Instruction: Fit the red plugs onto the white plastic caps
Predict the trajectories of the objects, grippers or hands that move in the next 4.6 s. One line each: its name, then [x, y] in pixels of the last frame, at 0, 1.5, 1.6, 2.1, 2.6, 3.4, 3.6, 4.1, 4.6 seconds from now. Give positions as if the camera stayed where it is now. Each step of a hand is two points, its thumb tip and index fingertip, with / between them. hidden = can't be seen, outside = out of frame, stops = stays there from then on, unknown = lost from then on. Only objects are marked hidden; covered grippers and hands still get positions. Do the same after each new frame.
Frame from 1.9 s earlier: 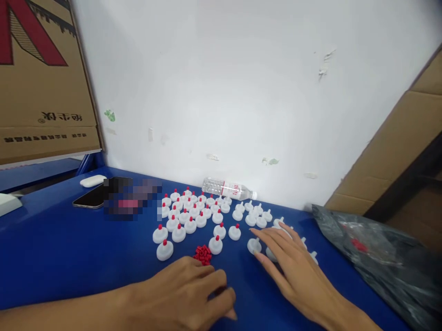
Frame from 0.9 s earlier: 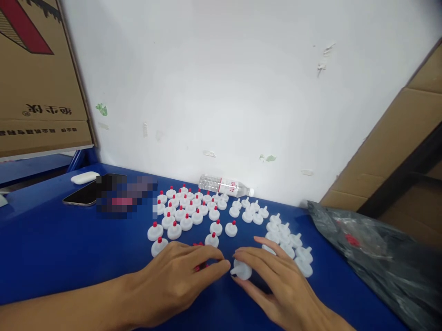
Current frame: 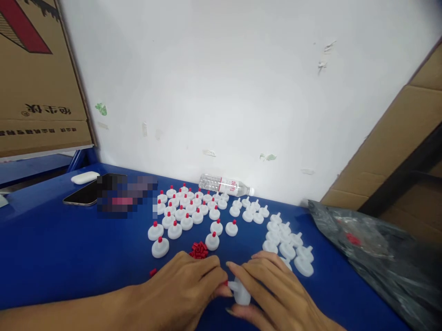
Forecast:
white plastic nozzle cap: [240, 291] [253, 259] [253, 258] [245, 249] [239, 232] [231, 226] stops
white plastic nozzle cap: [235, 211] [235, 211] [235, 211] [235, 211] [235, 211] [235, 211] [235, 211] [237, 203] [241, 267]
small red plug: [225, 283] [244, 256] [245, 254] [249, 242] [242, 225] [234, 220] stops
left hand: [223, 282]/[221, 292] [214, 253]/[218, 255] [215, 264]/[216, 263] [214, 280]/[206, 278] [209, 276]/[205, 276] [206, 284]/[201, 277] [203, 277]/[201, 276] [207, 276]/[203, 276] [205, 268]/[201, 269]
right hand: [237, 309]/[228, 268] [251, 259]/[242, 257] [251, 257]/[244, 254] [253, 258]/[248, 257] [247, 256]/[239, 242] [242, 238]/[236, 237] [244, 218]/[239, 216] [240, 209]/[234, 199] [241, 276]/[233, 265]

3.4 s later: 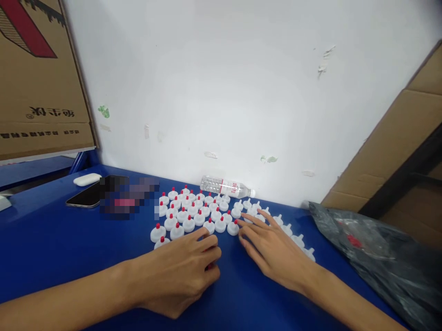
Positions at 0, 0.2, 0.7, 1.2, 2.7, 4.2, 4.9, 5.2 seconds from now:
white plastic nozzle cap: [236, 212] [236, 212] [240, 205] [245, 268] [241, 279] [230, 236] stops
small red plug: hidden hidden hidden hidden [228, 274] [232, 229] stops
left hand: [209, 286]/[205, 279] [207, 278]/[205, 278] [210, 278]/[207, 277] [209, 269]/[205, 270] [224, 274]/[228, 275] [209, 268]/[209, 268] [202, 266]/[205, 267] [207, 262]/[210, 267]
right hand: [245, 239]/[239, 239] [246, 220]/[241, 217] [243, 211]/[236, 201] [245, 277]/[237, 267] [248, 298]/[242, 299] [243, 267]/[238, 269] [246, 252]/[240, 242] [244, 212]/[240, 202]

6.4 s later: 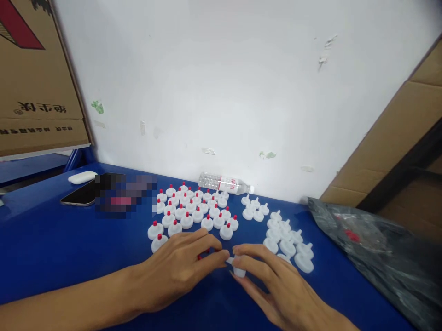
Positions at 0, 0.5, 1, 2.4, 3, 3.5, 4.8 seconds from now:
white plastic nozzle cap: [239, 267] [239, 274] [238, 290] [215, 233] [217, 234] [217, 234] [215, 238]
left hand: [214, 260]/[230, 256] [223, 269]/[217, 275] [211, 278]/[218, 290] [200, 234]/[218, 233] [208, 237]/[218, 237] [207, 236]/[218, 235] [209, 244]/[212, 250]
right hand: [245, 275]/[234, 262] [251, 285]/[241, 287] [252, 302]/[232, 294] [245, 274]/[236, 277] [244, 274]/[235, 277] [243, 275]/[234, 277] [242, 277]/[234, 280]

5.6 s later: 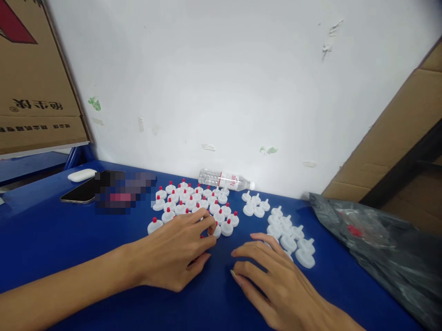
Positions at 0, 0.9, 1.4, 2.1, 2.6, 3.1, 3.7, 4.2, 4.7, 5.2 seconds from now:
white plastic nozzle cap: [249, 210] [248, 209] [251, 228] [244, 259] [238, 266] [238, 273] [238, 286] [243, 267] [247, 226] [247, 225]
small red plug: hidden hidden hidden [219, 252] [223, 260] [224, 268] [224, 277] [234, 252] [252, 218] [251, 219]
left hand: [208, 253]/[208, 254] [211, 263]/[206, 261] [213, 262]/[208, 260] [219, 249]/[221, 250] [222, 259]/[222, 258] [226, 269]/[219, 269] [225, 279]/[221, 299] [214, 253]/[218, 254] [200, 262]/[196, 263] [158, 270]/[142, 269]
right hand: [242, 271]/[234, 275] [252, 232]/[246, 216] [258, 237]/[249, 228] [247, 268]/[234, 253] [240, 277]/[233, 258] [241, 285]/[243, 294] [245, 297]/[240, 307] [239, 273]/[235, 269] [251, 240]/[244, 223] [251, 239]/[248, 239]

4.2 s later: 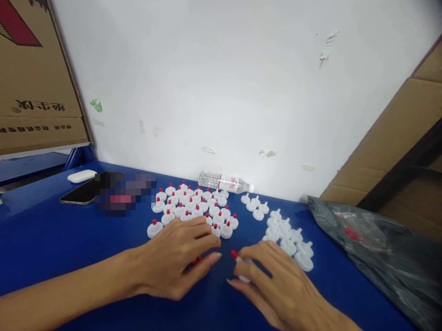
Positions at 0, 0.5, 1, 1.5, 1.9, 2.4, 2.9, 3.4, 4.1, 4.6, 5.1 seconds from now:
white plastic nozzle cap: [243, 269] [247, 228] [247, 227] [243, 220] [243, 220] [243, 220] [238, 216] stops
white plastic nozzle cap: [222, 201] [222, 201] [222, 201] [222, 201] [222, 201] [222, 201] [222, 201] [227, 218] [238, 255] [237, 253] [232, 263]
small red plug: [234, 255] [251, 221] [250, 222] [246, 214] [246, 214] [246, 214] [241, 209] stops
small red plug: [154, 268] [154, 268] [154, 268] [154, 268] [169, 275] [188, 283] [208, 285] [213, 258] [212, 240] [219, 245] [219, 259]
left hand: [215, 255]/[218, 256] [200, 264]/[197, 265] [159, 272]/[143, 271] [154, 259]/[144, 270] [170, 277]/[162, 290] [180, 288]/[171, 296] [200, 290]/[196, 296] [210, 265]/[207, 276] [218, 244]/[228, 245] [224, 245]/[231, 251] [213, 259]/[220, 267]
right hand: [239, 276]/[235, 271] [251, 243]/[243, 226] [251, 242]/[248, 241] [249, 247]/[242, 233] [248, 247]/[242, 241] [250, 242]/[245, 234] [247, 232]/[240, 220] [219, 204]/[218, 204] [239, 260]/[228, 242] [239, 265]/[233, 245] [243, 275]/[233, 275]

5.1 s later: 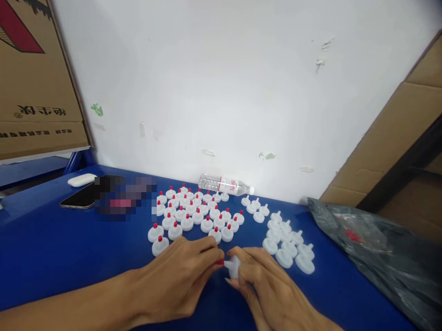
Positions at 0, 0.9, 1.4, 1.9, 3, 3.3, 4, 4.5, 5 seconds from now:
white plastic nozzle cap: [234, 267] [243, 205] [229, 208] stops
white plastic nozzle cap: [224, 197] [224, 197] [224, 197] hidden [243, 254] [243, 262] [241, 273] [262, 242] hidden
small red plug: [220, 263] [240, 196] [231, 202] [231, 202] [231, 202] [231, 202] [231, 202] [231, 202] hidden
small red plug: hidden hidden hidden hidden [224, 251] [226, 259] [226, 275] [248, 227] [230, 188]
left hand: [214, 263]/[222, 271] [212, 255]/[205, 272] [208, 270]/[202, 280] [216, 259]/[207, 278] [224, 252]/[232, 256] [226, 259]/[236, 262] [222, 269]/[236, 283] [218, 268]/[226, 267] [219, 285]/[223, 287]
right hand: [245, 278]/[235, 279] [244, 205]/[239, 209] [230, 191]/[231, 202] [225, 189]/[231, 197] [248, 267]/[242, 244] [250, 275]/[243, 261] [257, 285]/[246, 293] [260, 245]/[245, 234] [228, 195]/[234, 208]

